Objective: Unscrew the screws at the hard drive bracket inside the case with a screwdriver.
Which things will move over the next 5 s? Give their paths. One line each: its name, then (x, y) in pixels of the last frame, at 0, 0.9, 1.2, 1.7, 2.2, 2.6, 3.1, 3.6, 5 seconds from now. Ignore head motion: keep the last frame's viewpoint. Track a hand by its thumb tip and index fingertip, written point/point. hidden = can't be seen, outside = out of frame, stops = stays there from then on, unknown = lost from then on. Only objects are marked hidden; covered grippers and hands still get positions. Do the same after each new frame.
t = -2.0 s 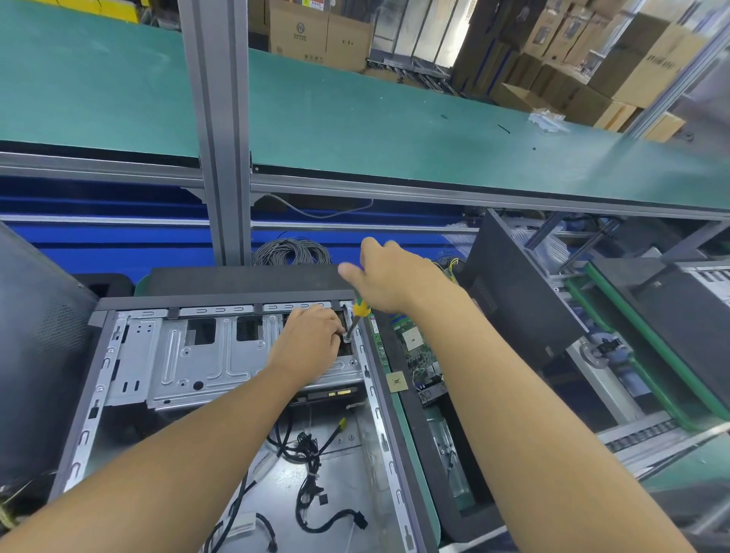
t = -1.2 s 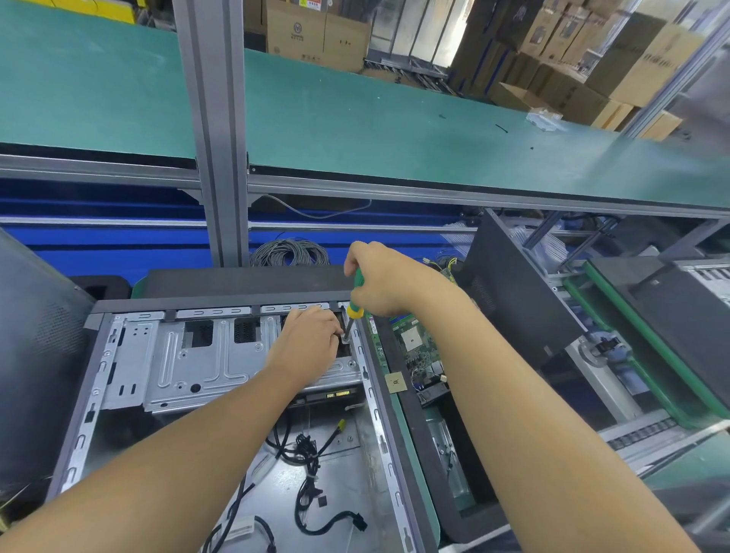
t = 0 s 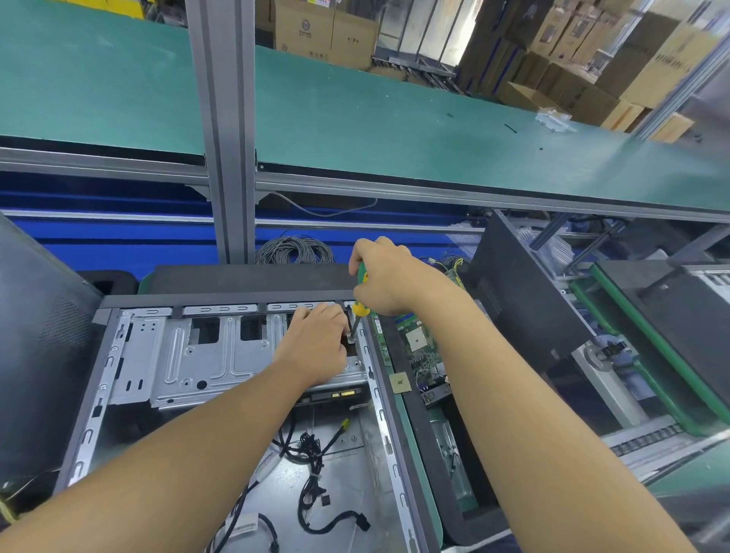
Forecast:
left hand: (337, 341)/(345, 335) (346, 342)/(347, 336) (348, 338)/(348, 335) (349, 338)/(349, 337) (351, 335)/(348, 338) (351, 331)/(349, 334) (340, 337)/(350, 335) (343, 336)/(349, 335) (336, 329)/(352, 332)
right hand: (359, 286)/(354, 272) (359, 285)/(359, 272) (358, 264)/(370, 261) (363, 276)/(363, 263) (366, 276)/(361, 262) (370, 276)/(366, 262) (377, 277)/(372, 267) (374, 274)/(370, 265) (358, 269)/(383, 268)

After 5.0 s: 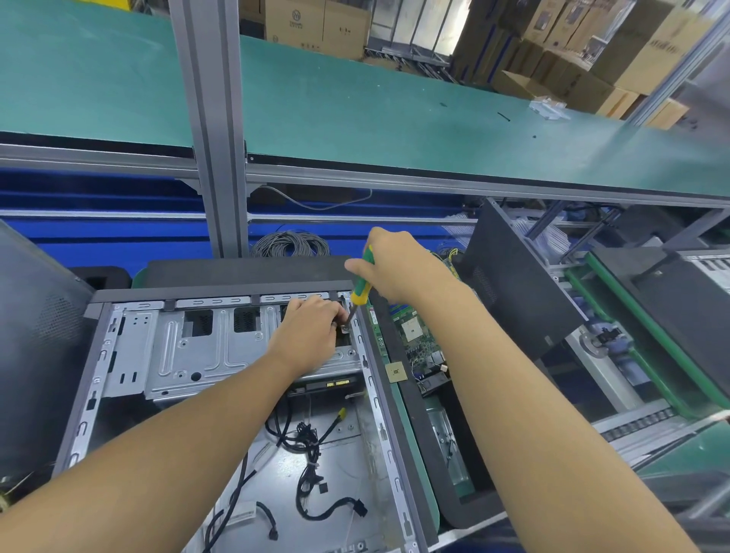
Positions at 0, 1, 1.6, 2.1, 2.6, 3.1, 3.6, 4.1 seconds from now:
left hand: (330, 320)/(346, 322) (331, 334)/(342, 325) (315, 321)/(324, 320) (309, 370)/(310, 386) (318, 389)/(295, 386) (315, 383)/(305, 385) (314, 381)/(287, 383) (323, 378)/(276, 381)
right hand: (349, 258)/(374, 257) (346, 262)/(360, 257) (348, 243)/(369, 252) (348, 247)/(368, 256) (344, 252)/(369, 257) (353, 273)/(358, 263) (357, 266)/(369, 254) (359, 269)/(362, 259)

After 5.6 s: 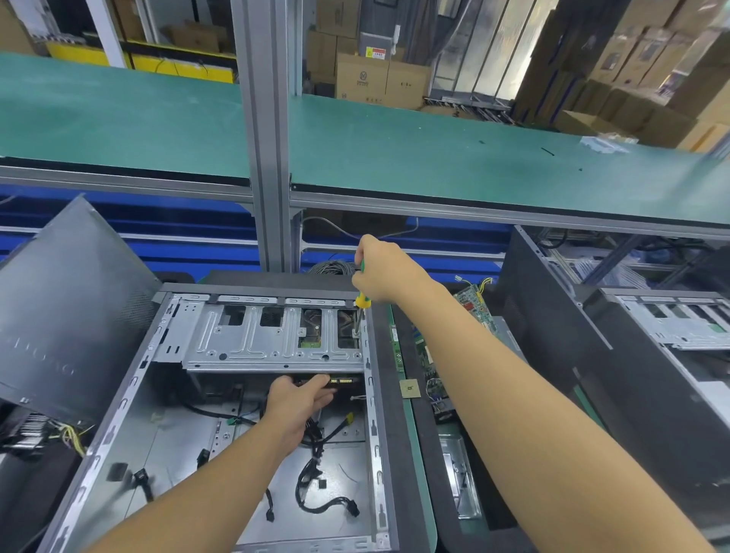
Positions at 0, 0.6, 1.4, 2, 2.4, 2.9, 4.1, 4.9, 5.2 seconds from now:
green and yellow screwdriver: (363, 300) (363, 299) (361, 299) (362, 297) (362, 300) (365, 301) (376, 280) (395, 283) (456, 302)
left hand: (327, 377)/(291, 376) (330, 379)/(309, 384) (324, 381)/(315, 383) (339, 350)/(328, 360) (344, 331)/(350, 323) (351, 329)/(352, 327) (349, 330)/(345, 337) (358, 316)/(360, 319) (441, 352)/(448, 355)
right hand: (364, 275)/(362, 265) (363, 275)/(355, 271) (341, 264)/(356, 268) (346, 252)/(363, 258) (341, 259)/(359, 264) (345, 259)/(368, 258) (373, 258)/(376, 245) (398, 260)/(403, 248) (465, 280)/(472, 272)

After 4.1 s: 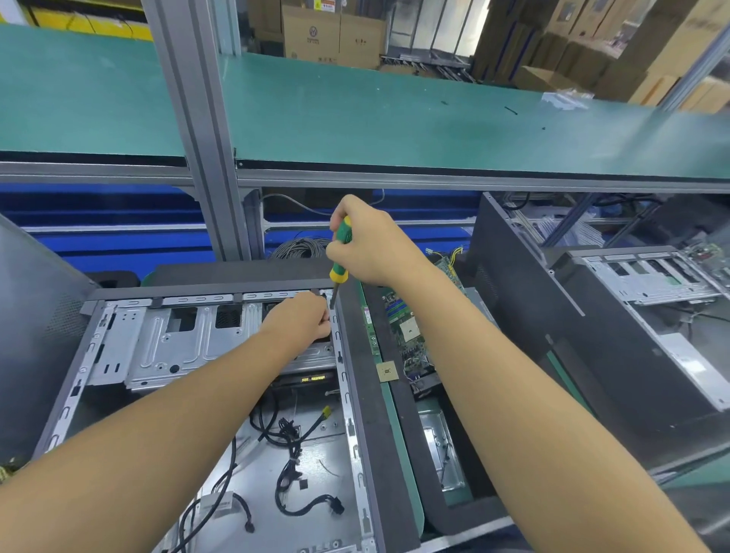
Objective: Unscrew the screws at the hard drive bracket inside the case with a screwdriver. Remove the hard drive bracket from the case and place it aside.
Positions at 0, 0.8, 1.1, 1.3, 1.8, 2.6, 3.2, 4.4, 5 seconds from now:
green and yellow screwdriver: (340, 268) (361, 270) (429, 285) (488, 312) (522, 387) (371, 337) (271, 402) (324, 437) (386, 376)
hard drive with green circuit board: (306, 379) (306, 379) (306, 379) (306, 379) (306, 379) (306, 379) (306, 379) (276, 448) (319, 354)
left hand: (317, 322)/(314, 330) (325, 306)/(327, 309) (416, 337)/(423, 341) (455, 401)/(454, 414) (443, 425)/(449, 434) (345, 332)/(353, 328) (239, 404)/(246, 407) (269, 445)/(268, 430) (294, 377)/(296, 351)
right hand: (334, 244)/(336, 229) (362, 244)/(367, 230) (437, 260)/(443, 250) (491, 291)/(505, 293) (523, 375)/(535, 375) (381, 353)/(373, 332) (263, 411)/(258, 396) (303, 415)/(313, 404) (355, 358)/(368, 352)

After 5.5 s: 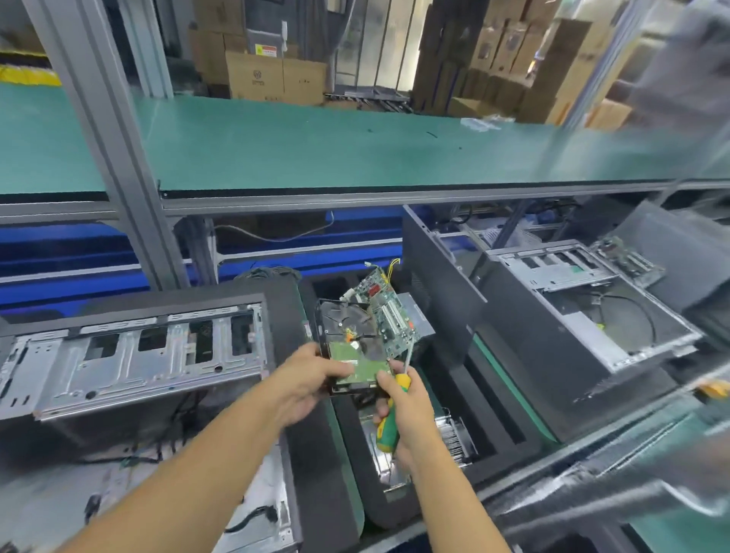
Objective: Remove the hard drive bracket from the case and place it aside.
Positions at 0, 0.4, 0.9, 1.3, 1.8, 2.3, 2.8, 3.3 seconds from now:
green and yellow screwdriver: (398, 393) (479, 438) (476, 474) (448, 445) (425, 425) (406, 436) (321, 425) (306, 437)
hard drive with green circuit board: (352, 345) (431, 400) (454, 417) (439, 395) (425, 372) stops
left hand: (352, 375)/(345, 357) (371, 391)/(371, 383) (361, 406)/(361, 399) (361, 407)/(361, 401) (356, 404)/(362, 401) (343, 393)/(348, 398) (299, 365)/(316, 365) (186, 423)/(200, 417)
right hand: (375, 375)/(382, 367) (458, 424)/(462, 413) (462, 454)/(471, 449) (437, 429)/(448, 426) (419, 410)/(418, 405) (405, 424)/(393, 415) (316, 423)/(310, 422) (311, 439)/(305, 442)

